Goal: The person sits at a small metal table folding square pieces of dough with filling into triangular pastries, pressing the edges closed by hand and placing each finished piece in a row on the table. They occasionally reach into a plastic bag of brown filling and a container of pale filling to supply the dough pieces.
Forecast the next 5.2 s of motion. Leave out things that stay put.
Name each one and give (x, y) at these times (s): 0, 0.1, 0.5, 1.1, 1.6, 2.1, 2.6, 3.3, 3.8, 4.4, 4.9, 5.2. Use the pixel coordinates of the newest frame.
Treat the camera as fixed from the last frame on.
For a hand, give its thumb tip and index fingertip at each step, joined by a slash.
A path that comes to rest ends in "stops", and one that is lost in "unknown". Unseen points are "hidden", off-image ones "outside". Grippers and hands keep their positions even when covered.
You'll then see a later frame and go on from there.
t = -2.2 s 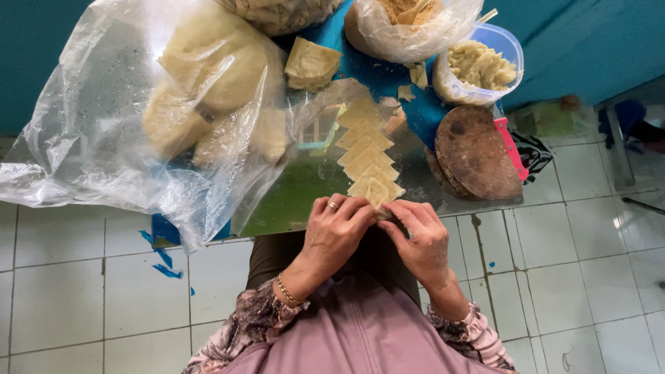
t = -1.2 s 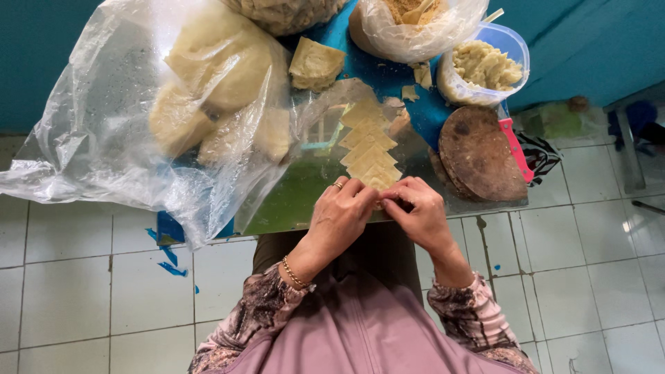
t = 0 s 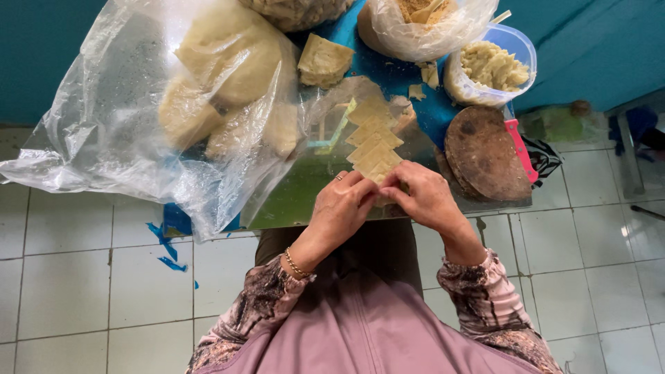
small cream plastic spoon: (428, 10) (428, 10) (428, 10) (428, 10) (428, 10) (428, 10) (446, 11) (416, 148) (436, 20) (435, 119) (406, 184) (402, 191)
square pale yellow dough wrapper: (379, 189) (380, 189) (379, 185) (385, 180) (389, 169) hidden hidden hidden hidden hidden hidden hidden
left hand: (374, 196)/(373, 194) (375, 192)/(372, 192) (375, 193)/(374, 191) (374, 182)/(374, 179) (379, 187)/(375, 170) (381, 191)/(376, 187) (381, 187)/(376, 185) (361, 191)/(360, 186) (361, 196)/(359, 191) (356, 191)/(356, 185) (367, 204)/(379, 188) (363, 203)/(373, 186)
right hand: (384, 189)/(389, 184) (387, 188)/(390, 182) (388, 187)/(387, 180) (392, 185)/(391, 176) (397, 171)/(399, 162) unknown

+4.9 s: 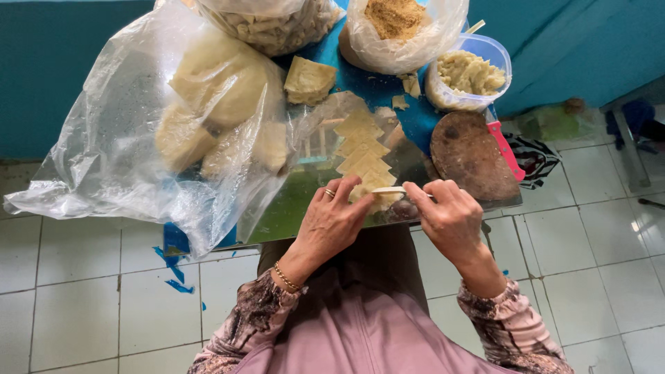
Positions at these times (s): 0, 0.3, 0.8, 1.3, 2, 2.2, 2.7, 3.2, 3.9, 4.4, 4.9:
small cream plastic spoon: (396, 190) (392, 196) (404, 23) stops
left hand: (361, 212)/(372, 196) (357, 212)/(366, 194) (351, 203)/(347, 193) (353, 204)/(351, 200) (362, 210)/(365, 203) (362, 209)/(366, 201) (360, 191)/(363, 191) (364, 210)/(363, 208) (366, 221)/(367, 215) (365, 218)/(365, 215) (361, 212)/(364, 210)
right hand: (420, 201)/(405, 184) (423, 201)/(408, 187) (410, 10)/(414, 3) (395, 201)/(403, 196) (383, 214)/(381, 196) (381, 209)/(375, 194) (380, 197)/(377, 189) (378, 213)/(380, 207) (376, 214)/(380, 210) (375, 215)/(378, 211) (381, 214)/(383, 209)

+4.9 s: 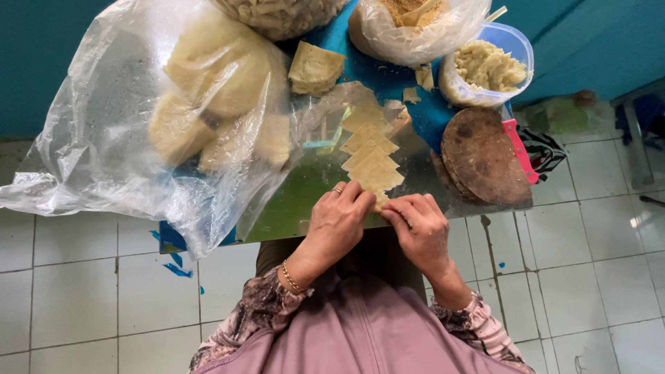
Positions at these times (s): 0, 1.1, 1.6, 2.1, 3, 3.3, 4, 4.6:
small cream plastic spoon: (418, 12) (418, 12) (424, 7) outside (400, 166) (402, 168) (418, 13) (426, 15)
square pale yellow dough wrapper: (379, 205) (387, 203) (352, 212) hidden hidden hidden hidden hidden
left hand: (365, 209)/(368, 207) (374, 209)/(376, 200) (346, 215)/(341, 211) outside (360, 192)/(379, 170) (366, 194)/(380, 173) (365, 176)/(355, 174) (368, 180)/(365, 168)
right hand: (386, 212)/(388, 208) (394, 196)/(402, 170) (428, 3)/(428, 2) outside (412, 168)/(412, 161) (415, 170)/(416, 163) outside (398, 181)/(404, 176)

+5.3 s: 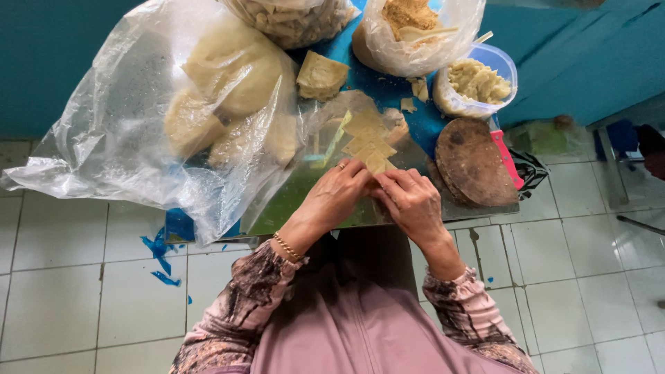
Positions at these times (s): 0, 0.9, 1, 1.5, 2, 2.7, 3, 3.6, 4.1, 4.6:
square pale yellow dough wrapper: (374, 176) (374, 199) (373, 198) (372, 197) (377, 200) (376, 200) (376, 198) (372, 195) (372, 191) (377, 184)
left hand: (357, 189)/(364, 182) (353, 216)/(367, 211) (359, 211)/(367, 207) (363, 219)/(370, 207) (366, 210)/(368, 212) (367, 210)/(369, 211) (369, 206)/(368, 206) (361, 211)/(368, 204) (359, 206)/(364, 198) (359, 192)/(362, 186)
right hand: (378, 190)/(377, 176) (380, 215)/(379, 210) (377, 210)/(380, 205) (379, 209)/(378, 203) (473, 113)/(479, 97) (392, 204)/(372, 184) (395, 194)/(384, 180) (378, 200)/(379, 195) (382, 195)/(382, 188) (377, 194)/(381, 175)

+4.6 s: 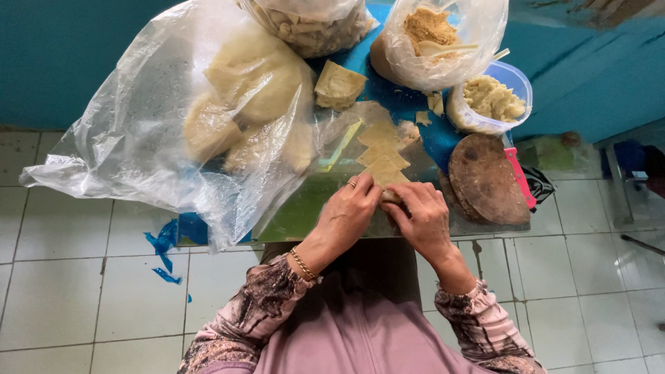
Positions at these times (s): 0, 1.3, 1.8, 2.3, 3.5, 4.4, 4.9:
small cream plastic spoon: (441, 48) (440, 45) (429, 134) (403, 168) (434, 48) stops
square pale yellow dough wrapper: (384, 172) (384, 172) (384, 172) (384, 172) (386, 176) (380, 170) (380, 198)
left hand: (369, 202)/(372, 196) (306, 6)/outside (364, 196)/(369, 182) (365, 190)/(381, 173) (370, 178)/(366, 175) (370, 169)/(372, 166) (366, 208)/(371, 206)
right hand: (386, 205)/(392, 186) (446, 34)/(447, 36) (450, 130)/(444, 129) (429, 184)/(418, 171) (401, 182)/(406, 177) (387, 172)/(384, 166) (379, 209)/(384, 205)

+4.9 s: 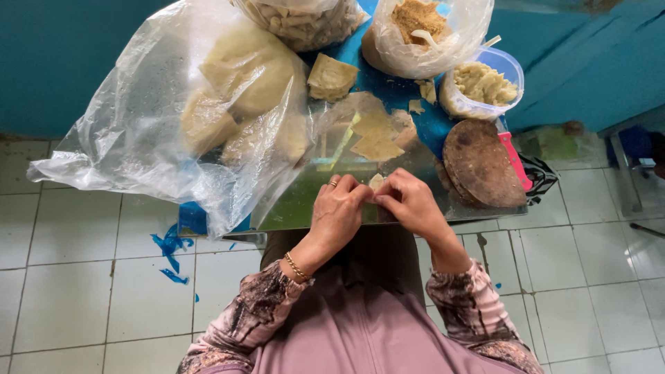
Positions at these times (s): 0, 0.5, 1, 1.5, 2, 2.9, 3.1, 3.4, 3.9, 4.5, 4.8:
small cream plastic spoon: (426, 36) (426, 36) (426, 36) (426, 36) (426, 36) (426, 36) (426, 36) (428, 37) (430, 24) (440, 27) (444, 28)
square pale yellow dough wrapper: (376, 186) (376, 186) (380, 188) (378, 184) (379, 182) outside hidden hidden hidden hidden hidden
left hand: (364, 197)/(369, 196) (372, 205)/(374, 201) (369, 201)/(372, 198) (362, 203)/(377, 191) (372, 188)/(371, 188) (363, 174)/(366, 168) (360, 169)/(360, 163) (362, 167)/(359, 161) (357, 166)/(356, 160) (361, 159)/(361, 156) (362, 158)/(362, 155)
right hand: (377, 199)/(382, 195) (386, 205)/(383, 193) (388, 192)/(392, 186) (392, 191)/(383, 179) (387, 195)/(388, 185) outside outside (432, 52)/(443, 45) (439, 14)/(433, 15) (426, 19)/(435, 26) (457, 15)/(459, 21)

